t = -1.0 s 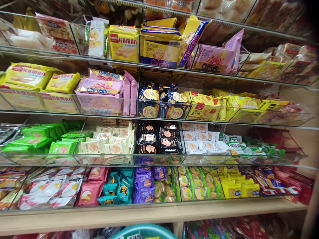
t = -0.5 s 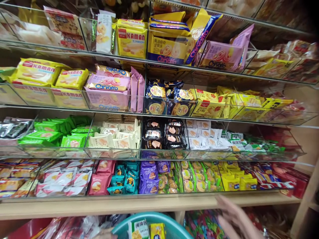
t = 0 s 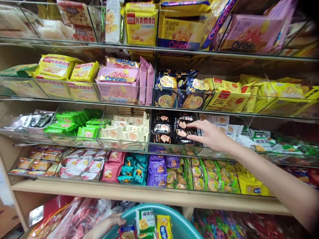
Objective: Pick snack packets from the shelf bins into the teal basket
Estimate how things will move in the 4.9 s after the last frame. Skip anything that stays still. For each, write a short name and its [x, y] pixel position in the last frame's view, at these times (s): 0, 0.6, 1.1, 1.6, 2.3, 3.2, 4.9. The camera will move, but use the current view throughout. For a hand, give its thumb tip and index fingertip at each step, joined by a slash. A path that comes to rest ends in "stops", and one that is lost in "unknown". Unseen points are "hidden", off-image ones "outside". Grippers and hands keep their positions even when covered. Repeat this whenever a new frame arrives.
teal plastic basket: [152, 227] outside outside outside outside outside [153, 226]
black dry cake packet: [185, 133] [180, 140] [169, 179] [153, 236] outside outside hidden
left hand: [126, 221]/[134, 218] [126, 223]/[133, 219] [127, 222]/[132, 221] [127, 224]/[130, 225] [127, 223]/[130, 225] [127, 223]/[130, 225] [126, 221]/[131, 217]

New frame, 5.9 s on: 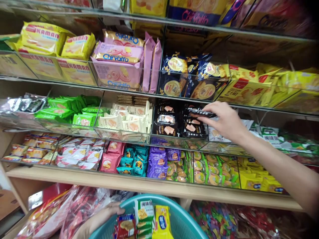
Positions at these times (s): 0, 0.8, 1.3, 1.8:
teal plastic basket: [149, 222] outside hidden hidden
black dry cake packet: [200, 113] outside outside outside
right hand: [199, 117]/[201, 113] outside outside outside

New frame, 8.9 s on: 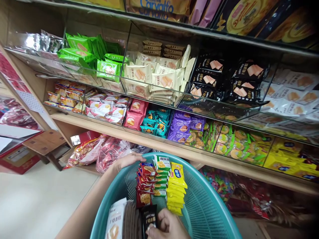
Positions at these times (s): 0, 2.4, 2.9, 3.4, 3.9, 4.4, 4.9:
teal plastic basket: [164, 209] hidden [161, 173] [166, 210] [169, 218] stops
black dry cake packet: hidden [212, 58] [233, 117] [182, 185] [154, 221] [150, 224] [149, 225]
right hand: [148, 230]/[157, 225] [214, 65]/[217, 43] [228, 132]/[261, 95] unknown

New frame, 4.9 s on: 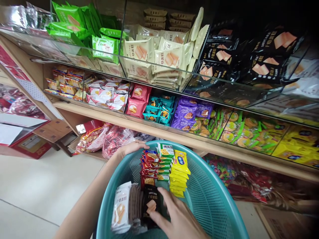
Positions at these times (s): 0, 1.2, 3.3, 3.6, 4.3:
teal plastic basket: [172, 199] [166, 164] [167, 185] [168, 188] [172, 196]
black dry cake packet: [153, 204] hidden [150, 197] hidden hidden
black dry cake packet: hidden hidden [199, 144] [160, 185] [148, 199]
right hand: [155, 215]/[157, 187] [235, 79]/[227, 63] [206, 155]/[210, 124] [164, 195]/[158, 168] [150, 206]/[148, 179]

